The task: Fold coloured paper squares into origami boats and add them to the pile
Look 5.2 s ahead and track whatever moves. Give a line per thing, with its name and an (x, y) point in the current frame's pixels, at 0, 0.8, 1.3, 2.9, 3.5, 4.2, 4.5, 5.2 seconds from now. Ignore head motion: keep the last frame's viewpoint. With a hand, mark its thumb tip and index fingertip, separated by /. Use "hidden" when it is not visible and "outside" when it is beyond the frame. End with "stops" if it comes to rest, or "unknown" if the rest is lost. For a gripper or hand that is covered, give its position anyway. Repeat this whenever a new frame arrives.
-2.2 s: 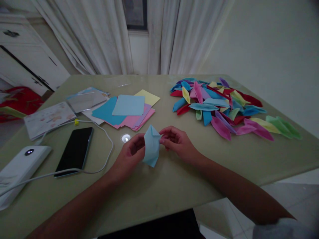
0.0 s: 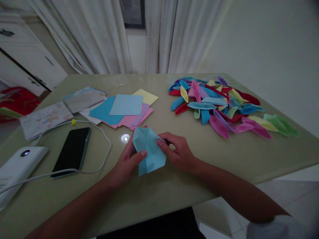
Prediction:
light blue origami paper boat: (150, 151) (149, 155) (150, 157) (157, 169) (158, 170) (160, 165) (159, 169) (148, 168)
left hand: (147, 148)/(145, 130) (139, 146)/(143, 134) (141, 146)/(144, 134) unknown
right hand: (158, 142)/(154, 143) (158, 137)/(156, 138) (157, 137)/(157, 139) (153, 148)/(155, 145) (155, 145)/(159, 143) (158, 139)/(161, 138) (158, 142)/(159, 140) (155, 154)/(156, 141)

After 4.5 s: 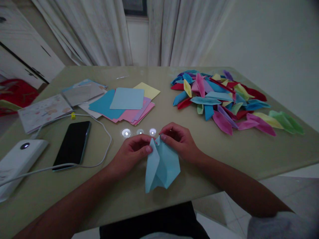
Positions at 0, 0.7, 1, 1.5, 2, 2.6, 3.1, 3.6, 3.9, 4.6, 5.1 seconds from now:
light blue origami paper boat: (161, 164) (150, 163) (149, 161) (148, 158) (148, 156) (149, 155) (162, 165) (161, 166) (156, 164) (158, 163) (162, 160)
left hand: (154, 147)/(155, 144) (155, 145)/(149, 138) (150, 138)/(149, 137) (149, 137)/(148, 133) (152, 141)/(150, 136) (147, 136)/(149, 136) (155, 143)/(156, 146) (156, 145)/(154, 143) (154, 142)/(152, 142) (154, 143)/(151, 141) (156, 145)/(152, 139)
right hand: (160, 137)/(161, 135) (157, 149)/(158, 136) (156, 150)/(162, 138) (156, 148)/(160, 145) (158, 150)/(156, 141) (158, 143)/(157, 133) (158, 141)/(159, 138) (158, 143)/(160, 139) (159, 142)/(159, 137) (158, 147)/(161, 141) (156, 145)/(159, 141)

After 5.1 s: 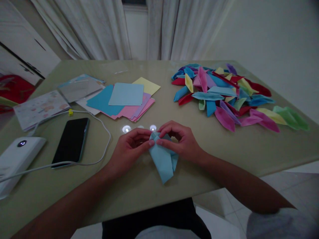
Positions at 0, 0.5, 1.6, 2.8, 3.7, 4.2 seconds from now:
light blue origami paper boat: (163, 157) (164, 162) (162, 166) (162, 170) (159, 169) (158, 162)
left hand: (156, 142)/(152, 136) (155, 140)/(156, 141) (156, 145)/(156, 145) (156, 144)/(156, 144) (156, 144)/(155, 146) (157, 142)/(153, 146)
right hand: (156, 143)/(160, 138) (157, 144)/(160, 141) (157, 147)/(160, 145) (156, 144)/(157, 142) (155, 142)/(154, 142) (158, 137)/(159, 138)

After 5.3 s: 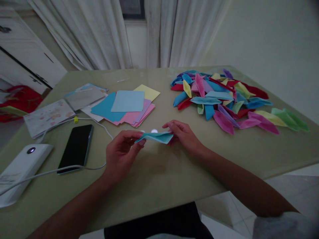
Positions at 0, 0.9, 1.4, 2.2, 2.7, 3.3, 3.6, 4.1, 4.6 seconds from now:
light blue origami paper boat: (156, 137) (162, 149) (161, 148) (160, 146) (160, 147) (166, 152) (168, 156) (171, 158) (167, 152)
left hand: (145, 140)/(142, 136) (151, 140)/(148, 142) (149, 138)/(146, 136) (154, 144)/(149, 133) (151, 142)/(149, 136) (155, 149)/(155, 142) (157, 152)/(158, 145) (157, 152)/(158, 151) (155, 147)/(152, 140)
right hand: (167, 123)/(163, 128) (162, 145)/(157, 139) (158, 151)/(151, 139) (158, 153)/(150, 139) (160, 150)/(151, 140) (161, 143)/(156, 137) (162, 141)/(159, 136) (160, 141)/(160, 137) (163, 145)/(160, 140)

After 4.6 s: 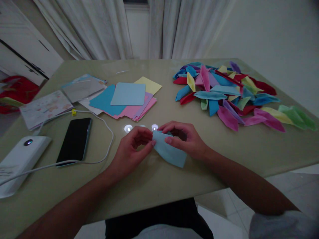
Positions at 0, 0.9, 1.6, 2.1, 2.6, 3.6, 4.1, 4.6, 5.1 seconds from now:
light blue origami paper boat: (169, 148) (155, 128) (154, 121) (152, 125) (152, 127) (154, 124) (155, 122) (155, 124) (156, 120)
left hand: (157, 142)/(153, 135) (141, 126)/(138, 127) (143, 128)/(136, 128) (140, 124)/(139, 126) (137, 123)/(140, 122) (137, 123)/(134, 119) (139, 125)/(135, 119) (140, 126)/(139, 122) (143, 129)/(145, 127)
right hand: (164, 140)/(162, 135) (164, 132)/(166, 123) (168, 124)/(177, 119) (163, 132)/(172, 125) (161, 135)/(167, 124) (167, 125)/(174, 120) (170, 122)/(177, 119) (169, 123)/(174, 121) (169, 124)/(168, 121)

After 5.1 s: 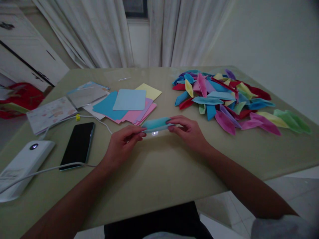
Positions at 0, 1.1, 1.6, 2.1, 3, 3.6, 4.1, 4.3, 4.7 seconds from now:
left hand: (143, 133)/(146, 131) (147, 137)/(150, 130) (145, 136)/(149, 129) (145, 140)/(148, 135) (143, 136)/(147, 136) (145, 136)/(147, 135) (144, 135)/(136, 130) (141, 133)/(137, 129) (141, 133)/(135, 129)
right hand: (168, 128)/(168, 125) (166, 129)/(164, 131) (168, 128)/(164, 124) (170, 126)/(166, 125) (164, 137)/(164, 135) (166, 133)/(166, 135) (170, 126)/(170, 131) (169, 126)/(170, 130) (167, 126)/(169, 131)

